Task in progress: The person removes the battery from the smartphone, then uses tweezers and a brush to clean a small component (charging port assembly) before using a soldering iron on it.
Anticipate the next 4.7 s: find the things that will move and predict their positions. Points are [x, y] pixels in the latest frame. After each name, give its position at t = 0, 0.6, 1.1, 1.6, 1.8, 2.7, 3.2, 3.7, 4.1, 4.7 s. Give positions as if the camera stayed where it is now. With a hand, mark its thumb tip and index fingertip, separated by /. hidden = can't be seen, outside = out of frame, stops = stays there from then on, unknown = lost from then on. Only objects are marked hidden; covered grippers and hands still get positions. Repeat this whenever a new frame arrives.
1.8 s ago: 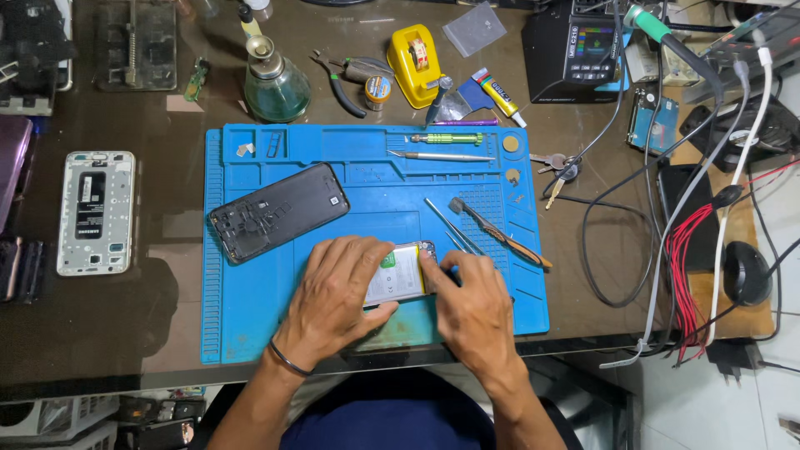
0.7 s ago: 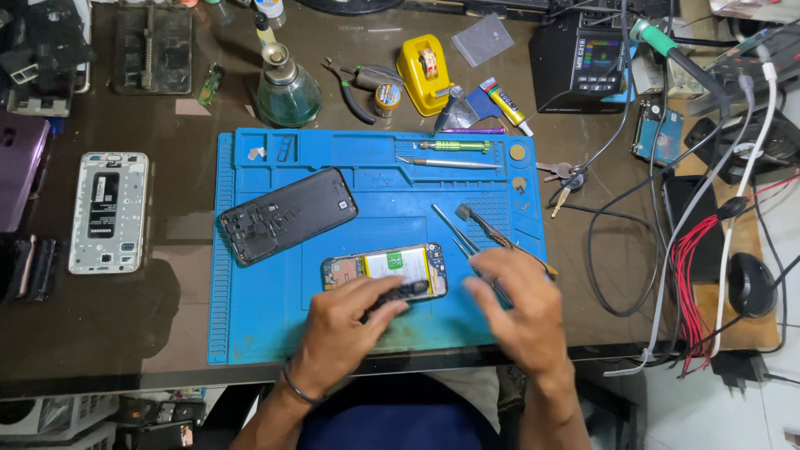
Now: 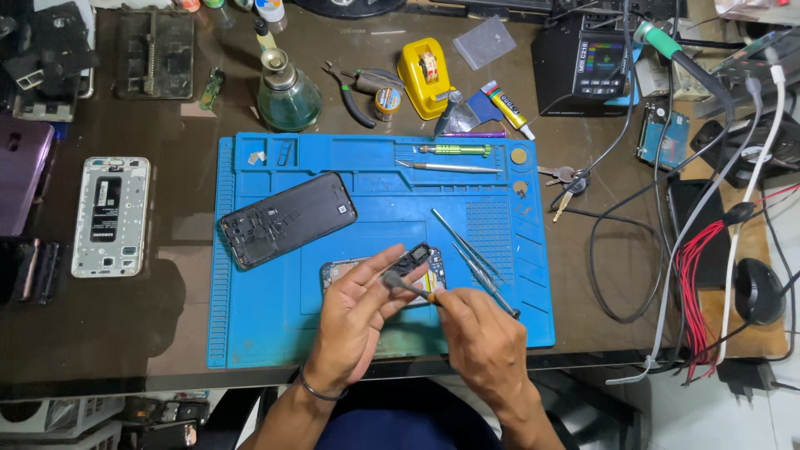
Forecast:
small black phone speaker module: [408, 262] [414, 271] [419, 274] [414, 272] [417, 273] [417, 282] [438, 283] [432, 303] [396, 269] [395, 267]
brown-handled cleaning toothbrush: [431, 296] [484, 274] [500, 275] [457, 301] [456, 299] [475, 290] [471, 288] [469, 309] [439, 287] [476, 261]
left hand: [391, 286]/[404, 256] [394, 291]/[410, 266] [400, 294]/[415, 270] [400, 291]/[411, 263] [401, 295]/[413, 267] [401, 298]/[419, 273] [424, 314]/[431, 273] [423, 320]/[424, 282] [379, 277]/[380, 277] [372, 279]/[372, 281]
right hand: [441, 314]/[441, 295] [484, 295]/[480, 282] [504, 291]/[497, 284] [467, 316]/[460, 308] [475, 315]/[465, 302] [486, 307]/[480, 296] [457, 310]/[456, 292] [449, 321]/[446, 313] [458, 317]/[447, 286] [489, 299]/[470, 271]

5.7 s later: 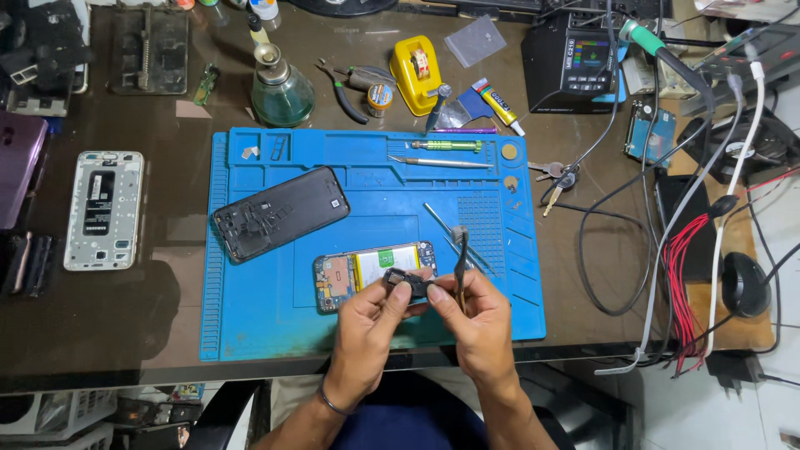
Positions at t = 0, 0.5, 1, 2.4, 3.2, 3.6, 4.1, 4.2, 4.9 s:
small black phone speaker module: [408, 284] [398, 281] [399, 281] [407, 271] [423, 302] [416, 284] [412, 291] stops
brown-handled cleaning toothbrush: [460, 275] [475, 270] [480, 269] [420, 304] [466, 289] [465, 283] [447, 300] [484, 262] [457, 303]
left hand: [409, 294]/[428, 281] [396, 286]/[414, 301] [398, 284]/[414, 303] [381, 278]/[411, 262] [406, 287]/[435, 298] [423, 298]/[430, 259] [423, 320]/[435, 275] [423, 322]/[439, 281] [427, 325]/[438, 278]
right hand: [434, 299]/[438, 293] [483, 284]/[481, 270] [487, 283]/[484, 274] [441, 333]/[421, 306] [453, 305]/[452, 308] [445, 303]/[443, 304] [468, 308]/[455, 290] [497, 276]/[486, 257] [473, 317]/[457, 301]

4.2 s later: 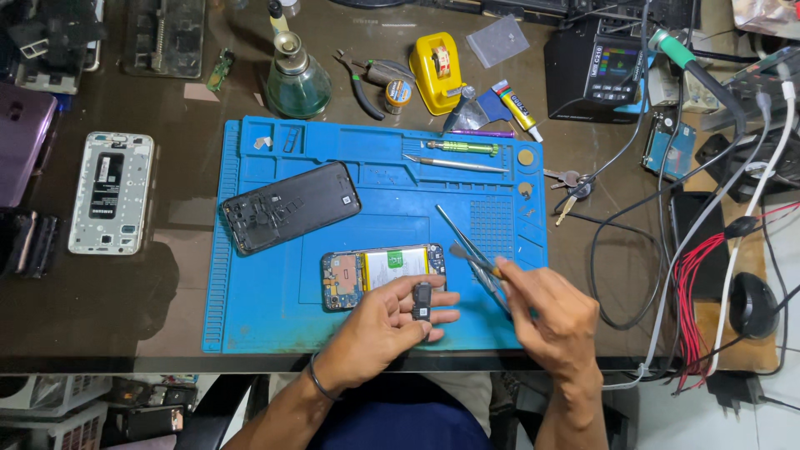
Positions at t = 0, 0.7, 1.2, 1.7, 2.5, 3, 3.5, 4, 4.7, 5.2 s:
small black phone speaker module: [421, 301] [425, 301] [422, 294] [368, 263] [334, 278] [365, 268] [391, 259] [412, 268] [428, 276] [429, 276]
brown-handled cleaning toothbrush: [496, 271] [466, 312] [497, 247] stops
silver craft knife: [459, 164] [459, 164] [459, 164] [459, 164] [456, 165] [476, 223] [503, 302] [520, 340] [489, 348] [488, 347]
left hand: [431, 329]/[449, 288] [436, 332]/[448, 285] [434, 320]/[441, 284] [376, 291]/[374, 244] [350, 282]/[348, 245] [374, 285]/[369, 239] [400, 281]/[398, 238] [415, 291]/[423, 248] [436, 301]/[439, 260] [437, 303]/[441, 259]
right hand: [509, 287]/[499, 267] [482, 327]/[467, 310] [505, 264]/[504, 256] [494, 280]/[497, 279] [485, 192]/[470, 176] [457, 160]/[460, 173] [521, 314]/[499, 298] [492, 334]/[491, 299] [453, 321]/[450, 308] [453, 320]/[447, 309]

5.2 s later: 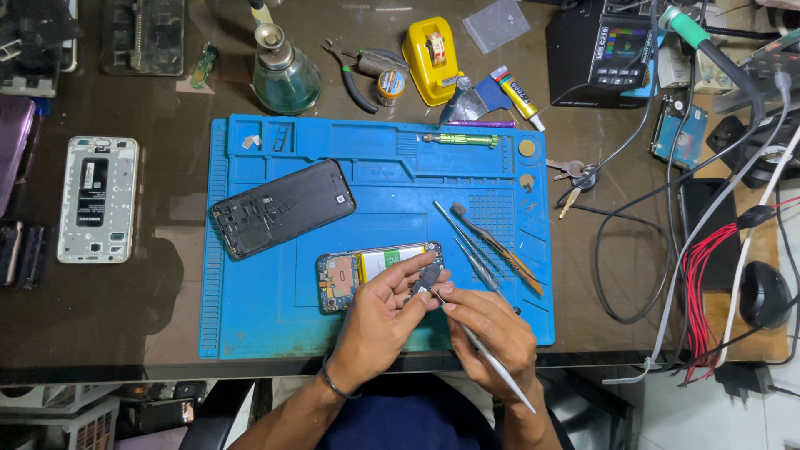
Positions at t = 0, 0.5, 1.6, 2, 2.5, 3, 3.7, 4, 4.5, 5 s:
silver craft knife: [488, 354] [492, 356] [473, 367] [480, 373] [483, 374] [500, 359] [501, 358] [489, 365] [487, 367] [507, 358]
left hand: [434, 307]/[438, 261] [430, 309]/[442, 268] [435, 303]/[440, 265] [435, 309]/[443, 273] stops
right hand: [451, 325]/[445, 315] [452, 327]/[449, 316] [446, 324]/[441, 315] [450, 333]/[444, 321] [452, 331]/[448, 322] [457, 328]/[456, 318] [457, 333]/[456, 324] [457, 332]/[452, 320] [455, 328]/[450, 320] [459, 329]/[460, 324]

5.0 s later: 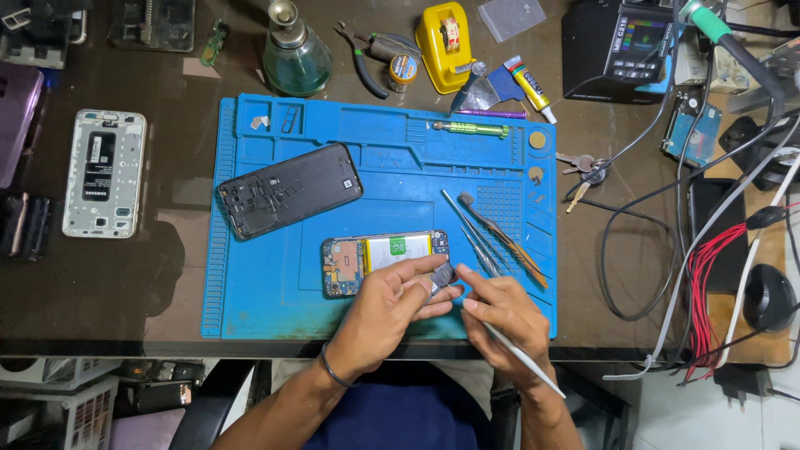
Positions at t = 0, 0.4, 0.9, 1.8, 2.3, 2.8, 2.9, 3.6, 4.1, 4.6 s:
small black phone speaker module: [440, 278] [418, 256] [432, 263] [426, 268] [429, 265] [432, 264] [433, 265] [439, 266] [440, 269] [440, 273]
silver craft knife: [511, 346] [510, 326] [517, 269] [476, 282] hidden hidden hidden hidden hidden hidden
left hand: [430, 286]/[448, 266] [409, 271]/[423, 244] [415, 284]/[423, 287] [422, 287]/[426, 253] [424, 284]/[430, 252] [427, 289]/[432, 254] [427, 289]/[434, 257] [436, 293]/[436, 254] [433, 287]/[442, 262] [433, 288]/[446, 268]
right hand: [464, 317]/[465, 311] [502, 315]/[501, 281] [494, 305]/[488, 280] [476, 301]/[483, 253] [459, 300]/[444, 270] [455, 300]/[447, 270] [454, 302]/[446, 270] [460, 300]/[449, 272] [458, 307]/[448, 280] [461, 309]/[445, 285]

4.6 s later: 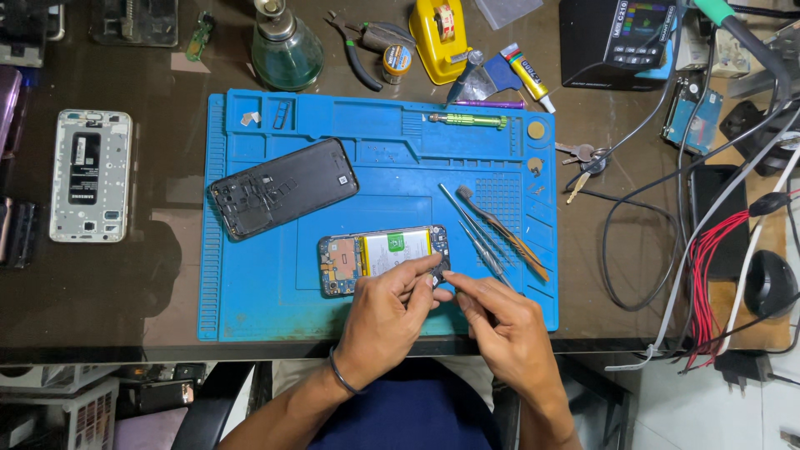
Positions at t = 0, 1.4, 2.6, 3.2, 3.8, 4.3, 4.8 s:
small black phone speaker module: [439, 270] [435, 270] [435, 274] [428, 280] [428, 279] [425, 283] [422, 284]

